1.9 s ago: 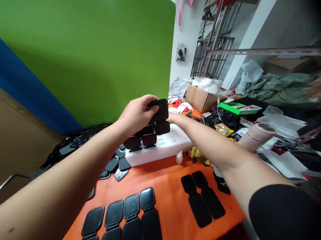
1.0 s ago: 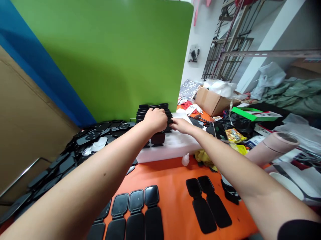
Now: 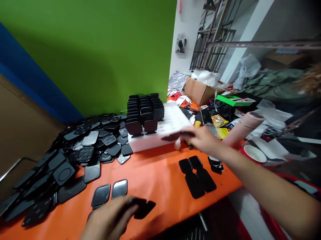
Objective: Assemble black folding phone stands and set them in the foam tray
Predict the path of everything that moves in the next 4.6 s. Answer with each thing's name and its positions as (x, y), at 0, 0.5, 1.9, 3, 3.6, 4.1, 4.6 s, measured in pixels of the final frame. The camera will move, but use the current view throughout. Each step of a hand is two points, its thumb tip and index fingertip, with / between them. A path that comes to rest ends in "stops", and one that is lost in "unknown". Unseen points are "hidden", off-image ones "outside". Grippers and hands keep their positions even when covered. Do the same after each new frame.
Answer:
black folding phone stand: (138, 207) (160, 112) (162, 115) (159, 120) hidden hidden hidden
black folding phone stand: (119, 191) (119, 191) (119, 191) (173, 130) (174, 98) (174, 83) (164, 97)
black folding phone stand: (100, 199) (100, 199) (100, 199) (107, 209) (161, 105) (163, 122) (163, 122)
left hand: (132, 210)/(141, 201) (161, 104)/(161, 105) (161, 120)/(164, 115) (100, 202)/(103, 192) (162, 93)/(160, 88) (167, 90)/(167, 80) (162, 96)/(164, 91)
right hand: (181, 137)/(175, 134) (160, 119)/(158, 118) (166, 121)/(164, 121) (174, 133)/(171, 130) (170, 118)/(167, 116) (175, 82)/(173, 81) (163, 99)/(161, 98)

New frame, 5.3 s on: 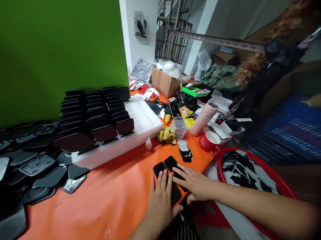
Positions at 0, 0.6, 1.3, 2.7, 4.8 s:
black folding phone stand: (166, 180) (102, 118) (119, 81) (125, 96) (120, 103)
black folding phone stand: (176, 171) (149, 99) hidden hidden hidden
left hand: (183, 207)/(172, 177) (94, 86)/(87, 80) (117, 71)/(115, 65) (122, 91)/(122, 88) outside
right hand: (191, 201)/(173, 178) (153, 94)/(149, 92) (125, 89)/(123, 90) (133, 102)/(133, 101) outside

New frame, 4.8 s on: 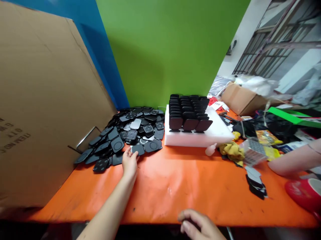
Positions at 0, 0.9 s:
black folding phone stand with dotted plate: (145, 147) (163, 183)
left hand: (137, 149)/(135, 146) (168, 186)/(169, 176)
right hand: (183, 222)/(179, 221) (216, 232)/(210, 224)

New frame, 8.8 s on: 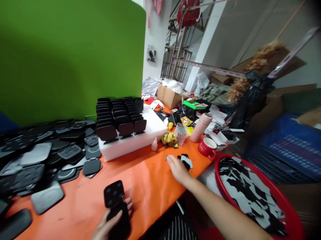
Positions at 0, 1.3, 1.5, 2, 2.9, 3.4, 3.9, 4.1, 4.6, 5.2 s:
black folding phone stand with dotted plate: (117, 208) (115, 220) (111, 225) outside outside outside (88, 234) outside outside outside
thin metal hand tool: hidden (121, 221) (119, 225) (118, 226) (117, 227) (121, 237) (116, 227) (109, 234) outside hidden
left hand: (126, 210)/(126, 198) (123, 234)/(117, 207) (122, 234)/(115, 208) outside/(115, 223) (103, 239)/(114, 221) outside/(110, 229) outside/(100, 222) (83, 227)/(87, 220) outside/(101, 238) (86, 195)/(82, 187)
right hand: (164, 163)/(162, 167) (115, 229)/(122, 224) (113, 235)/(120, 233) (115, 216)/(117, 232) (113, 215)/(107, 236) (113, 223)/(114, 238) (115, 209)/(108, 229) (106, 219)/(96, 239) (112, 217)/(109, 231) (137, 189)/(136, 198)

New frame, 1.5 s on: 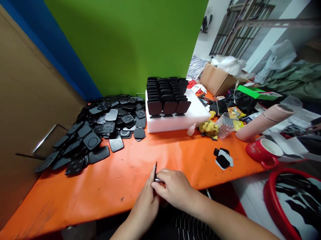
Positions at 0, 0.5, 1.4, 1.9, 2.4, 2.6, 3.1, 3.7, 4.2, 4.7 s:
black folding phone stand with dotted plate: (155, 177) (151, 187) (146, 187) (148, 185) (144, 174) (137, 178) (145, 184) (128, 178) stops
thin metal hand tool: (158, 180) (158, 180) (159, 181) (161, 189) (158, 180) (154, 182) (162, 194) hidden hidden hidden
left hand: (159, 187)/(154, 167) (155, 201)/(154, 178) (149, 183)/(155, 175) (147, 190)/(154, 179) (142, 180)/(147, 171) (137, 169)/(139, 166) (146, 191)/(150, 181) (136, 150)/(133, 144) (138, 134)/(135, 131) (141, 131)/(142, 130)
right hand: (155, 184)/(158, 186) (157, 173)/(157, 184) (157, 171)/(152, 183) (157, 177)/(156, 186) (158, 168)/(152, 178) (152, 172)/(145, 180) (155, 172)/(153, 180) (173, 161)/(170, 168) (173, 164)/(169, 170) (172, 165)/(170, 168)

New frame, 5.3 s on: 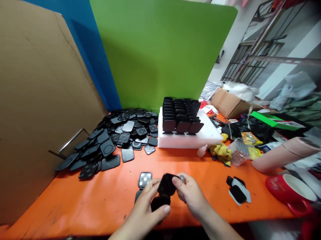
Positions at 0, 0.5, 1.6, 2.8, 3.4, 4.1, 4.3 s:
black folding phone stand with dotted plate: (165, 191) (161, 184) (162, 193) (164, 202) (158, 200) (164, 198) (166, 198)
thin metal hand tool: hidden hidden hidden hidden hidden (180, 202) (178, 216)
left hand: (167, 203)/(167, 182) (161, 196)/(160, 175) (161, 212)/(162, 186) (157, 223)/(165, 197) (161, 202)/(166, 194) (165, 198)/(167, 193) (167, 203)/(170, 196)
right hand: (173, 178)/(174, 187) (166, 181)/(164, 187) (164, 195)/(166, 204) (168, 196)/(169, 208) (169, 192)/(169, 206) (177, 192)/(173, 205) (172, 203)/(172, 214)

